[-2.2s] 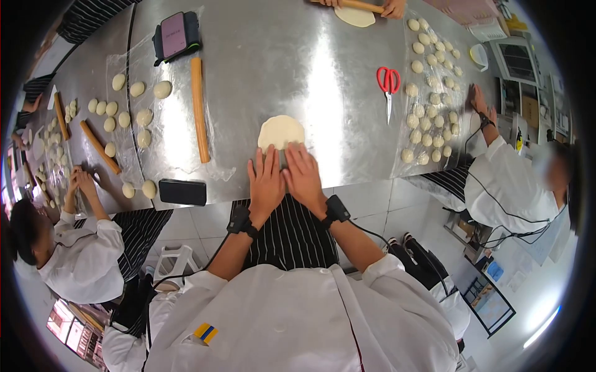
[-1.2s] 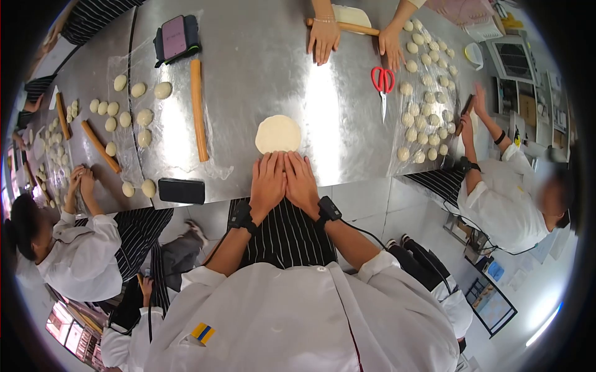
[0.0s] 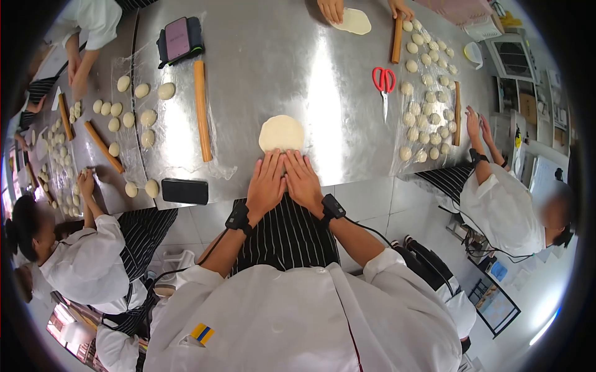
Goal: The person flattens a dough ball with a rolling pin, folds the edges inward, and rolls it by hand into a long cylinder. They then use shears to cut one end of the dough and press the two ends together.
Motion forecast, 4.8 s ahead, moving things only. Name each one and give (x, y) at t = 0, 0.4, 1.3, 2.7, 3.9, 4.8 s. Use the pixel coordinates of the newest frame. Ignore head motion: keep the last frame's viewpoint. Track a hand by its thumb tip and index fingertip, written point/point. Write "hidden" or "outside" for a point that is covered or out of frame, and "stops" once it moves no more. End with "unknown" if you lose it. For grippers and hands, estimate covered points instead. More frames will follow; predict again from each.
wooden rolling pin: (201, 111) (201, 111) (201, 108) (283, 144) (281, 115) (279, 130)
left hand: (283, 178)/(280, 154) (281, 179)/(279, 155) (212, 141)/(193, 129) (258, 146)/(250, 124) (257, 111)/(254, 89) (251, 142)/(252, 127)
right hand: (288, 175)/(285, 154) (287, 175)/(285, 154) (302, 135)/(314, 107) (308, 144)/(314, 123) (302, 108)/(311, 86) (305, 135)/(300, 119)

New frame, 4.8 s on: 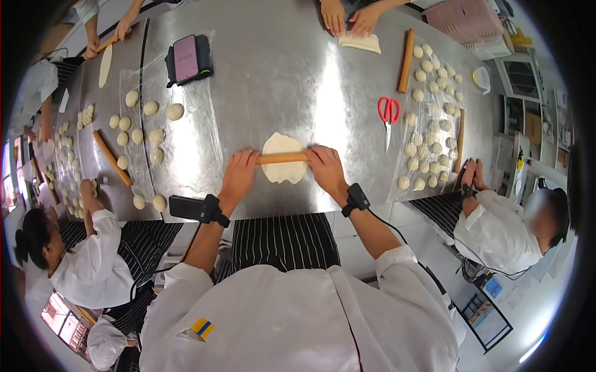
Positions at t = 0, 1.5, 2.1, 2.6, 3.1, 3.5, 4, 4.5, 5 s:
flattened piece of dough: (284, 157) (284, 157) (284, 172) (283, 157) (284, 160) (284, 166) (284, 166) (284, 163) (284, 161)
wooden rolling pin: (283, 158) (213, 140) (212, 130) stops
left hand: (256, 168)/(258, 154) (192, 161)/(188, 150) (281, 149)/(277, 128) (280, 157)/(276, 135) (282, 168)/(278, 145) (266, 173)/(266, 149) (263, 165)/(261, 145) (270, 142)/(268, 136) (276, 139)/(272, 133)
right hand: (308, 164)/(304, 150) (311, 151)/(316, 133) (279, 149)/(281, 127) (282, 157)/(284, 134) (285, 163)/(287, 139) (300, 168)/(303, 146) (302, 164)/(305, 148) (292, 142)/(292, 133) (288, 141)/(289, 136)

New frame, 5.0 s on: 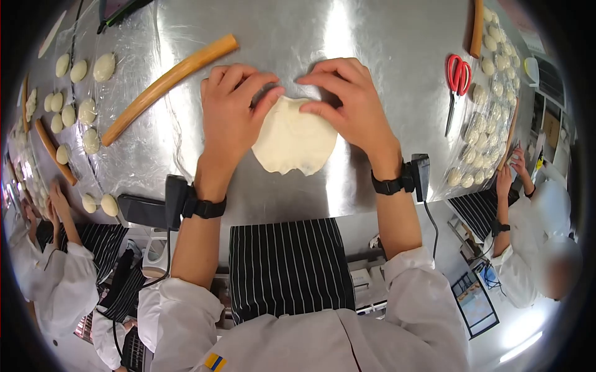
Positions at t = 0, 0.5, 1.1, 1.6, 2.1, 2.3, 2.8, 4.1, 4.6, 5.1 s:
left hand: (279, 95)/(273, 83) (284, 116)/(286, 105) (279, 109)/(276, 103) (277, 112)/(278, 107) (282, 105)/(278, 98) (277, 113)/(274, 106) (268, 97)/(264, 89) (261, 162)/(230, 151) (262, 167)/(231, 152) (259, 169)/(232, 152)
right hand: (305, 99)/(308, 90) (301, 116)/(308, 106) (309, 124)/(306, 110) (327, 126)/(320, 119) (334, 105)/(325, 103) (328, 111)/(321, 107) (327, 106)/(325, 99) (305, 173)/(315, 148) (279, 189)/(269, 170) (279, 193)/(269, 175)

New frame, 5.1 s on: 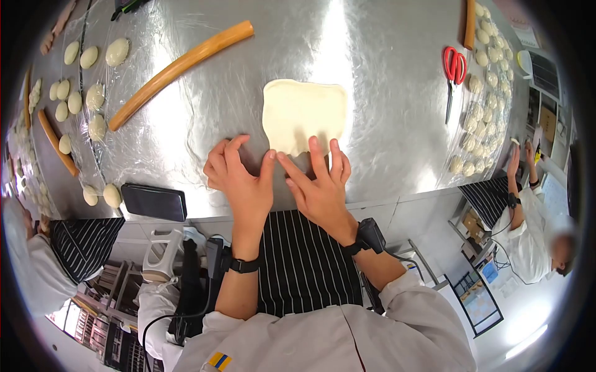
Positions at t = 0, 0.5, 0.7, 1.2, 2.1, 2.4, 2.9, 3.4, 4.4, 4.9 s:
left hand: (270, 154)/(243, 136) (275, 155)/(245, 135) (276, 157)/(247, 136) (286, 182)/(279, 150) (294, 184)/(285, 152) (292, 185)/(283, 151) (289, 189)/(276, 155) (287, 181)/(272, 146) (297, 123)/(291, 81) unknown
right hand: (290, 179)/(281, 159) (296, 180)/(288, 160) (318, 181)/(324, 154) (323, 181)/(335, 152) (318, 182)/(329, 148) (323, 182)/(332, 151) (319, 186)/(329, 156) (317, 187)/(325, 158) (303, 126)/(315, 82) (305, 141)/(318, 96)

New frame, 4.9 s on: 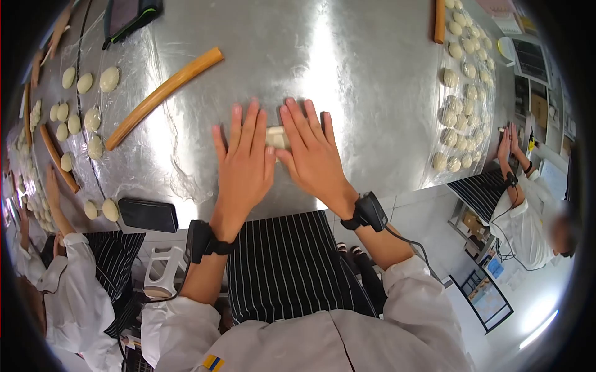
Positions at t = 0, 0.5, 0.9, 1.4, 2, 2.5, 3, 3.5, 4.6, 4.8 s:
flattened piece of dough: (276, 138) (276, 151) (282, 152) (280, 152) (276, 152) (274, 154) (278, 157) (276, 146) (279, 141) (293, 139)
right hand: (276, 152)/(284, 109) (280, 171)/(287, 131) (292, 173)/(299, 135) (293, 183)/(299, 147) (281, 196)/(293, 161) (278, 199)/(290, 168) (280, 194)/(292, 161) (278, 182)/(290, 148) (300, 180)/(316, 148) (305, 150)/(343, 122)

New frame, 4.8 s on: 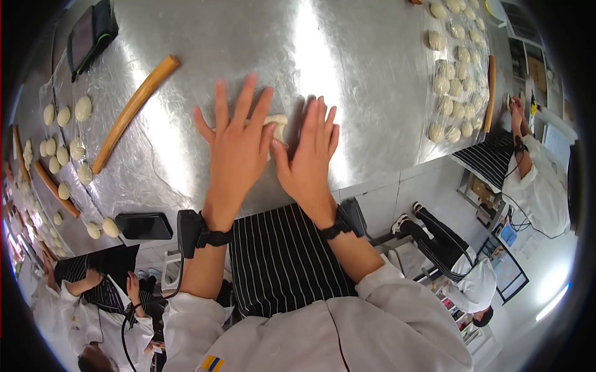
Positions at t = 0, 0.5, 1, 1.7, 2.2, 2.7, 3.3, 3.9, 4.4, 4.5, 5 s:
flattened piece of dough: (265, 131) (270, 132) (269, 130) (248, 139) (244, 139) (243, 140) (242, 139) (246, 136) (250, 142) stops
left hand: (271, 125)/(270, 96) (267, 123)/(266, 99) (258, 123)/(258, 104) (189, 166)/(168, 139) (219, 155)/(185, 134) (212, 147)/(174, 137) (224, 158)/(178, 142) (245, 165)/(232, 132) (249, 173)/(231, 139) unknown
right hand: (279, 141)/(316, 105) (280, 131)/(321, 98) (279, 125)/(318, 94) (287, 141)/(311, 105) (269, 130)/(285, 94) (266, 131)/(282, 94) unknown

